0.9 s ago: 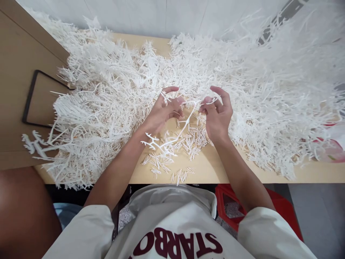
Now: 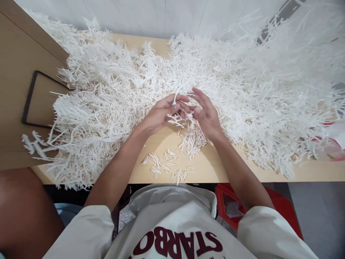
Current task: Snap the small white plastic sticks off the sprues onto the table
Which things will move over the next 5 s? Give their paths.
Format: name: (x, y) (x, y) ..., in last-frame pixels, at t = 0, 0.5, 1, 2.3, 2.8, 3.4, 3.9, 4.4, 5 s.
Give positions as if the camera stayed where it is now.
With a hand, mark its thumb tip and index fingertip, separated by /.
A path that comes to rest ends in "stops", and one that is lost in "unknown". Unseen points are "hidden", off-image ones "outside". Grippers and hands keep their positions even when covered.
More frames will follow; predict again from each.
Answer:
bare white plastic sprue: (181, 115) (189, 110) (163, 110) hidden hidden hidden hidden hidden hidden
white plastic sprue with small sticks: hidden hidden hidden hidden (133, 45) (170, 123) (185, 127) (184, 117) (183, 118)
left hand: (184, 105)/(188, 101) (182, 101)/(183, 103) (161, 91)/(159, 104) (148, 80)/(139, 65) (102, 32)/(100, 8) (162, 109)/(171, 101) (176, 122)/(179, 121) (172, 110)/(179, 105) (174, 112)/(178, 108)
right hand: (194, 110)/(193, 90) (198, 107)/(200, 92) (199, 104)/(207, 85) (194, 119)/(188, 120) (195, 116)/(190, 116) (180, 122)/(181, 99) (203, 100)/(201, 100) (210, 99)/(212, 92) (198, 110)/(195, 107)

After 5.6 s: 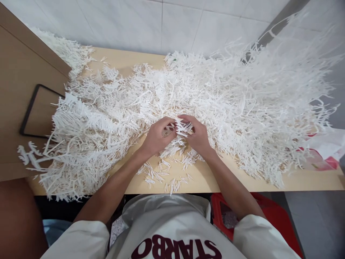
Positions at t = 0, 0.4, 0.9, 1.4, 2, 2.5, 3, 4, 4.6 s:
white plastic sprue with small sticks: (178, 137) (175, 137) (174, 137) (173, 141) (172, 142) (173, 146) (168, 138) (174, 148) (172, 142)
left hand: (177, 129)/(178, 126) (178, 126)/(177, 127) (176, 124)/(176, 122) (178, 125)/(172, 132) (178, 125)/(168, 134) (180, 126)/(168, 137) (172, 117)/(164, 127) (179, 125)/(165, 135) (178, 124)/(169, 132)
right hand: (179, 129)/(178, 118) (184, 129)/(180, 120) (180, 127)/(180, 119) (182, 130)/(178, 124) (178, 130)/(181, 137) (177, 137)/(184, 147) (187, 124)/(184, 120) (183, 143)/(186, 150) (195, 118)/(196, 105)

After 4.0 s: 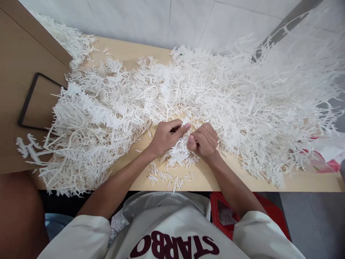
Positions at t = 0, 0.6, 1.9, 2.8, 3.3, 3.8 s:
white plastic sprue with small sticks: (180, 146) (178, 140) (174, 139) (178, 146) (172, 140) (173, 147)
left hand: (186, 122)/(171, 132) (185, 122)/(175, 130) (178, 119)/(177, 121) (185, 128)/(182, 130) (179, 123)/(177, 124) (181, 128)/(177, 133)
right hand: (190, 141)/(192, 148) (202, 116)/(205, 103) (188, 127)/(186, 124) (184, 129)/(187, 137) (187, 124)/(187, 114) (183, 128)/(186, 133)

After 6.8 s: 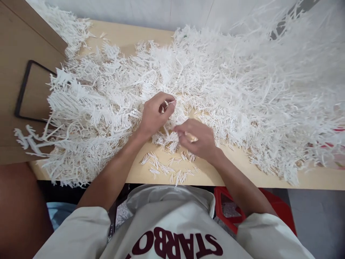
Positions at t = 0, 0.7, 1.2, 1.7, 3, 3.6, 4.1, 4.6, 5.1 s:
white plastic sprue with small sticks: (171, 127) (178, 136) (178, 140) (180, 140) (177, 131) (174, 131) (179, 132) (177, 137) (178, 139)
left hand: (175, 101)/(174, 103) (188, 118)/(188, 116) (185, 119)/(184, 120) (182, 112)/(181, 115) (183, 107)/(181, 109) (181, 108)/(178, 111) (185, 110)/(183, 110) (186, 113)/(182, 116) (188, 117)/(185, 118)
right hand: (180, 134)/(173, 134) (188, 114)/(191, 120) (188, 120)/(193, 129) (192, 132)/(197, 138) (195, 109)/(196, 110) (180, 133)/(186, 142) (187, 111)/(184, 112) (185, 122)/(190, 128) (187, 123)/(193, 131)

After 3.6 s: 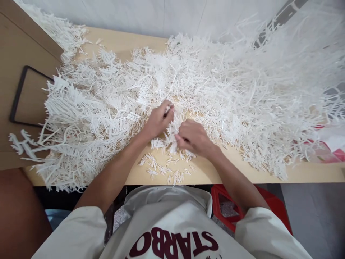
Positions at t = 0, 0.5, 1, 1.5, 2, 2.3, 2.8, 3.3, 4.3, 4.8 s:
white plastic sprue with small sticks: (171, 132) (176, 134) (174, 138) (174, 140) (168, 127) (174, 133) (171, 136) (175, 134) (171, 131) (170, 132)
left hand: (177, 110)/(174, 113) (181, 112)/(179, 112) (182, 116)/(178, 118) (183, 119)/(181, 120) (171, 102)/(168, 105) (181, 110)/(178, 111) (179, 112)/(176, 114) (177, 107)/(177, 107) (172, 103)/(172, 104) (174, 105)/(173, 108)
right hand: (176, 134)/(182, 142) (183, 113)/(180, 114) (181, 124)/(186, 129) (183, 125)/(189, 132) (185, 143)/(184, 147) (184, 115)/(183, 115) (184, 131)/(191, 136) (185, 115)/(182, 114) (178, 126)/(188, 134) (172, 136)/(181, 143)

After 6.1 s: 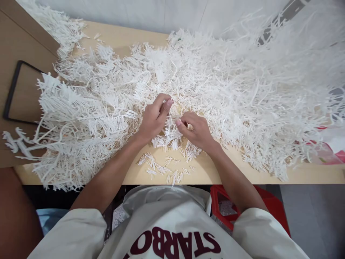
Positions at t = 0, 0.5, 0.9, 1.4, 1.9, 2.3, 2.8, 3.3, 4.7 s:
white plastic sprue with small sticks: (170, 130) (163, 122) (169, 129) (167, 132) (166, 125) (166, 130) (168, 127) (165, 126) (155, 118)
left hand: (172, 102)/(172, 104) (159, 93)/(161, 96) (169, 100)/(171, 101) (172, 103)/(173, 107) (160, 93)/(164, 97) (168, 102)/(172, 103) (168, 101)/(172, 105) (164, 98)/(168, 100) (149, 86)/(153, 92)
right hand: (177, 122)/(183, 130) (167, 152)/(172, 157) (177, 119)/(176, 117) (172, 130)/(181, 138) (176, 129)/(172, 128) (173, 128)/(181, 136) (172, 151)/(183, 158) (176, 122)/(170, 122) (168, 147)/(178, 154)

